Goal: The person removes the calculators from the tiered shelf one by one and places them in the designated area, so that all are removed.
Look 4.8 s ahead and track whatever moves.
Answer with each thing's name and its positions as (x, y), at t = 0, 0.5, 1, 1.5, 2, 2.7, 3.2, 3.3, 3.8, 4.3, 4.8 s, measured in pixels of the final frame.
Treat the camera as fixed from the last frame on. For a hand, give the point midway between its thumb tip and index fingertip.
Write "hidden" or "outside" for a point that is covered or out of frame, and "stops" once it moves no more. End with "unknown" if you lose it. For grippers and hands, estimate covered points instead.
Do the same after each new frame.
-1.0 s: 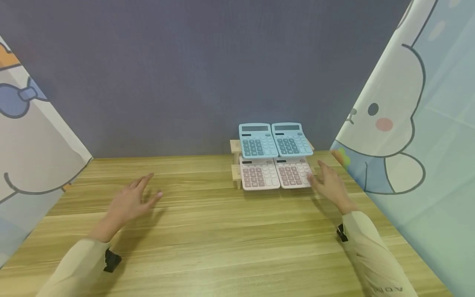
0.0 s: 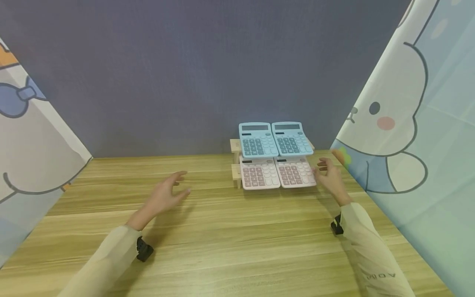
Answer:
left hand: (185, 182) (197, 177) (205, 174) (215, 173) (224, 172) (232, 171) stops

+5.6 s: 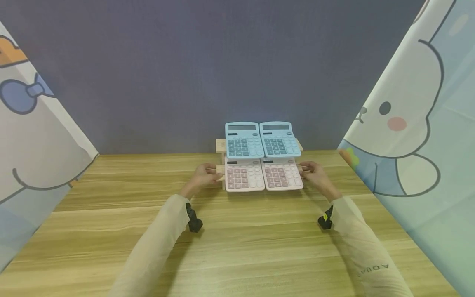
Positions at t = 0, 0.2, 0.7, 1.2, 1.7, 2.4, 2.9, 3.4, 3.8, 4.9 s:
right hand: (303, 170) (303, 170) (303, 170) (302, 170) (302, 170) (302, 170) (306, 169) (308, 160) (302, 154) (298, 151)

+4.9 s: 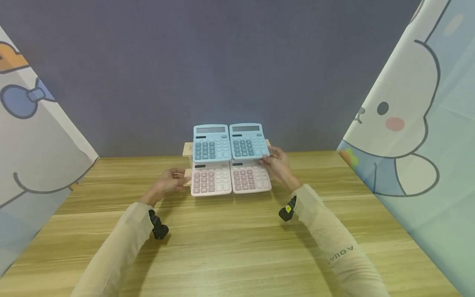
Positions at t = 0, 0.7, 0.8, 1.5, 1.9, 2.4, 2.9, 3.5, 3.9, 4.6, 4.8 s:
blue calculator: (249, 141) (250, 141) (251, 140) (261, 140) (270, 140) (284, 139) (292, 142) (292, 154) (290, 160) (289, 164) (288, 164)
right hand: (265, 152) (267, 152) (268, 151) (279, 151) (289, 151) (302, 151) (311, 155) (310, 166) (309, 171) (307, 174) (308, 175)

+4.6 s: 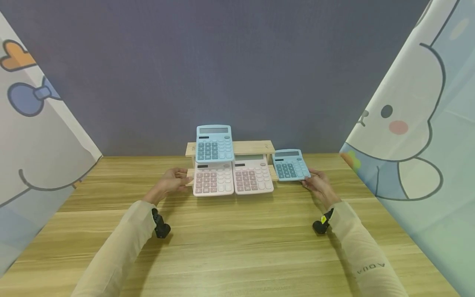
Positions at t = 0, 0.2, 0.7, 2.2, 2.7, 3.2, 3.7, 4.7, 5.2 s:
right hand: (310, 176) (310, 176) (309, 177) (309, 180) (310, 180) (310, 179) (309, 173) (283, 168) (266, 168)

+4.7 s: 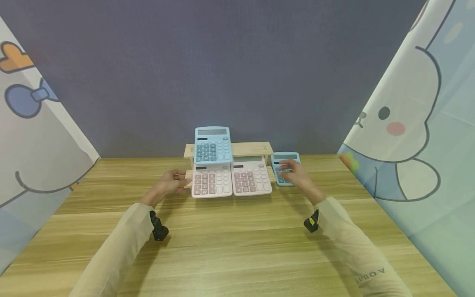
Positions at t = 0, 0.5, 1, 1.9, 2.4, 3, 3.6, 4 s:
right hand: (281, 170) (264, 170) (248, 169) (234, 159) (231, 157) stops

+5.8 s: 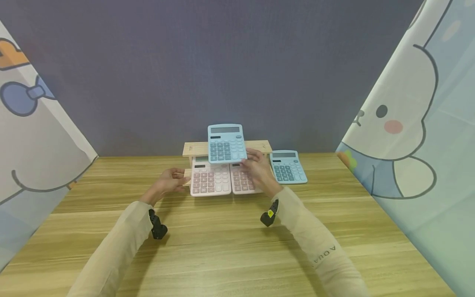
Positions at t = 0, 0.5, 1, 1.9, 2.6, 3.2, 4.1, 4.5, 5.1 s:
blue calculator: (226, 144) (236, 143) (246, 144) (267, 146) (283, 145) (295, 148) (308, 156) (313, 158) (319, 162)
right hand: (243, 155) (253, 156) (265, 157) (286, 160) (303, 160) (314, 163) (328, 171) (334, 173) (340, 174)

